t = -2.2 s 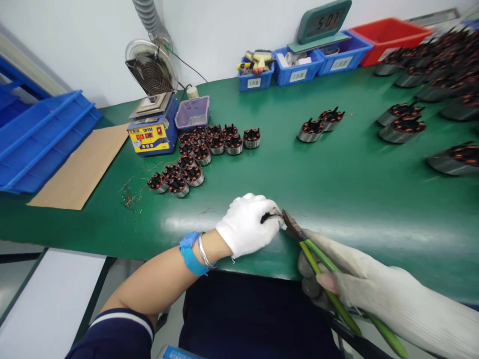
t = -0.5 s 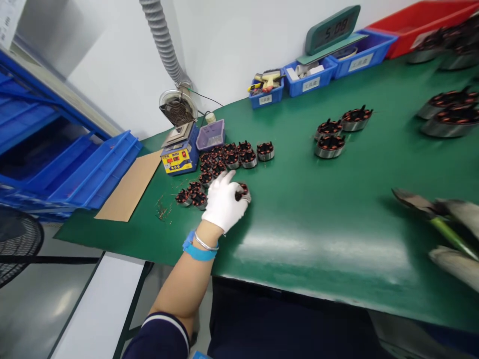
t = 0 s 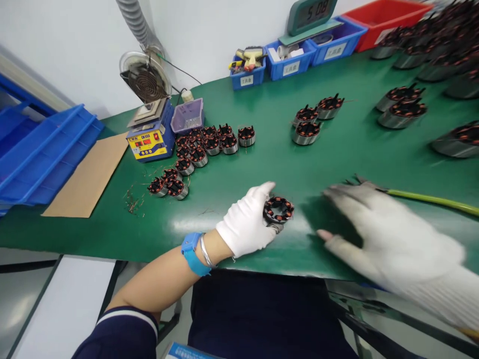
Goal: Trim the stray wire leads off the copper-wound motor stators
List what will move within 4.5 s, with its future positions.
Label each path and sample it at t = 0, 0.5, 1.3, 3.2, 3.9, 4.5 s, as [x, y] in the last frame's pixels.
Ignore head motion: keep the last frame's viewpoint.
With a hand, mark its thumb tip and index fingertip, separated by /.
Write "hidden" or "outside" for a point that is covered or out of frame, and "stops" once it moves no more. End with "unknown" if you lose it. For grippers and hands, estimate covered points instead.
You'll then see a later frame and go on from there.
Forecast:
copper-wound motor stator: [278, 212] [281, 215] [286, 222] [303, 240] [283, 224] [287, 226]
left hand: [276, 222]/[273, 184] [287, 229]/[281, 195] [291, 238]/[290, 205] [303, 262]/[283, 176] [293, 245]/[283, 209] [313, 245]/[301, 207]
right hand: [320, 220]/[320, 191] [297, 238]/[291, 206] [296, 235]/[304, 237] [316, 228]/[291, 197] [315, 245]/[322, 185] [309, 228]/[300, 234]

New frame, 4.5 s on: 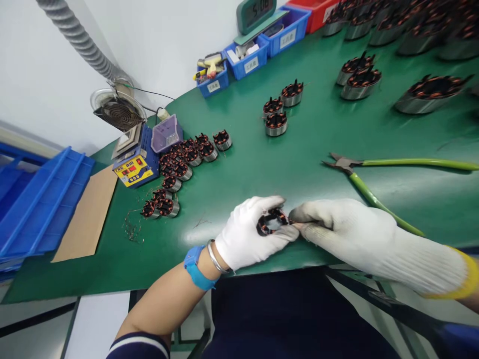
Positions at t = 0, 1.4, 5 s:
copper-wound motor stator: [272, 222] [282, 233] [245, 208]
left hand: [300, 235]/[282, 200] [289, 232]/[284, 227] [248, 205]/[252, 209]
right hand: [295, 219]/[291, 226] [278, 241]/[297, 240] unknown

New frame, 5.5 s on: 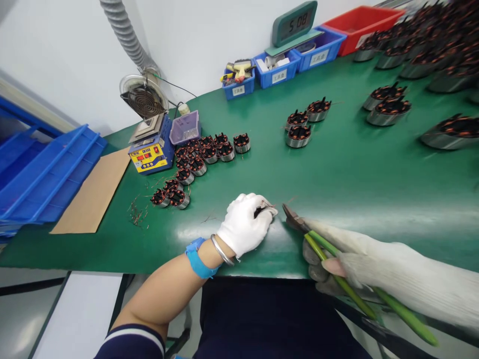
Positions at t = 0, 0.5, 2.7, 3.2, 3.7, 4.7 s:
green-handled cutting pliers: [320, 246] [313, 244] hidden hidden hidden [399, 188]
copper-wound motor stator: [263, 212] [270, 215] [275, 129] stops
copper-wound motor stator: [179, 198] [179, 198] [179, 198] [177, 195] [277, 220] [299, 229]
left hand: [268, 208]/[269, 214] [272, 212]/[273, 216] [287, 221]/[256, 184] [183, 198]/[180, 196] [286, 228]/[271, 214] [320, 248]/[298, 186]
right hand: [314, 254]/[288, 240] [298, 253]/[277, 229] unknown

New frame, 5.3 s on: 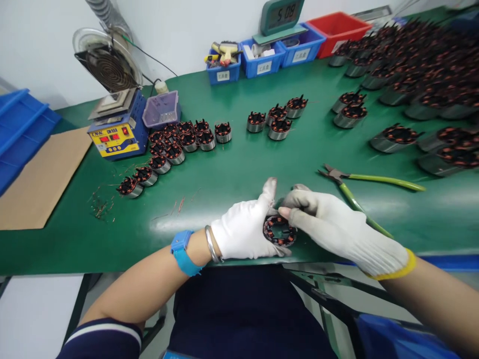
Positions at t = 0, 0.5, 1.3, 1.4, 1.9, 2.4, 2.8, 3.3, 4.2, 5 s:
copper-wound motor stator: [279, 230] [275, 228] [269, 224] [271, 224] [276, 228] [279, 233] [284, 231] [279, 228] [278, 227] [289, 216]
left hand: [286, 251]/[273, 175] [282, 245]/[272, 177] [281, 244]/[273, 183] [289, 247]/[279, 189] [285, 237]/[281, 224] [286, 231]/[280, 232] [284, 234]/[282, 227] [280, 234]/[286, 220] [282, 237]/[283, 213] [287, 249]/[286, 223]
right hand: [279, 204]/[284, 216] [285, 240]/[290, 188] [287, 223]/[289, 235] [286, 224]/[293, 238] [289, 223]/[295, 235] [302, 218]/[295, 209] [283, 237]/[292, 237] [282, 226]/[296, 240] [282, 233]/[293, 244] [295, 223]/[300, 235]

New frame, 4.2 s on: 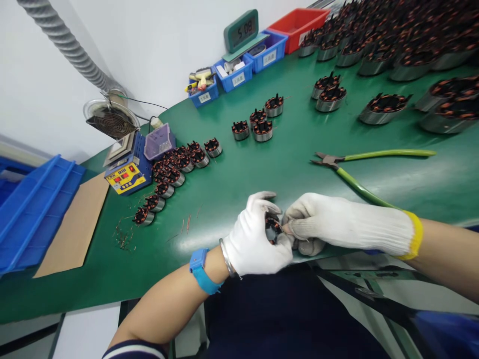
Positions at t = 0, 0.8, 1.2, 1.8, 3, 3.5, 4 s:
green-handled cutting pliers: [346, 167] [346, 167] [346, 167] [346, 167] hidden [327, 173] [274, 229]
copper-wound motor stator: [274, 228] [274, 217] [277, 232] [273, 228] [241, 205] [241, 202] [243, 206]
left hand: [285, 238]/[278, 213] [281, 250]/[272, 225] [270, 212]/[283, 233] [284, 235]/[276, 210] [246, 209]/[246, 199] [244, 201]/[247, 203] [250, 207]/[247, 204]
right hand: [280, 234]/[297, 243] [283, 222]/[297, 233] [287, 230]/[315, 242] [283, 222]/[302, 237] unknown

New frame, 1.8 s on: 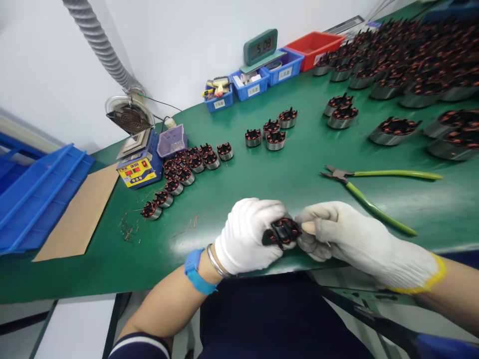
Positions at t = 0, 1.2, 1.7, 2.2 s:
green-handled cutting pliers: [356, 182] hidden [338, 186] [286, 233]
copper-wound motor stator: [284, 232] [249, 208] [250, 206] [251, 210]
left hand: [294, 240]/[288, 216] [254, 213]/[255, 203] [253, 205]/[256, 208] [258, 212]/[255, 209]

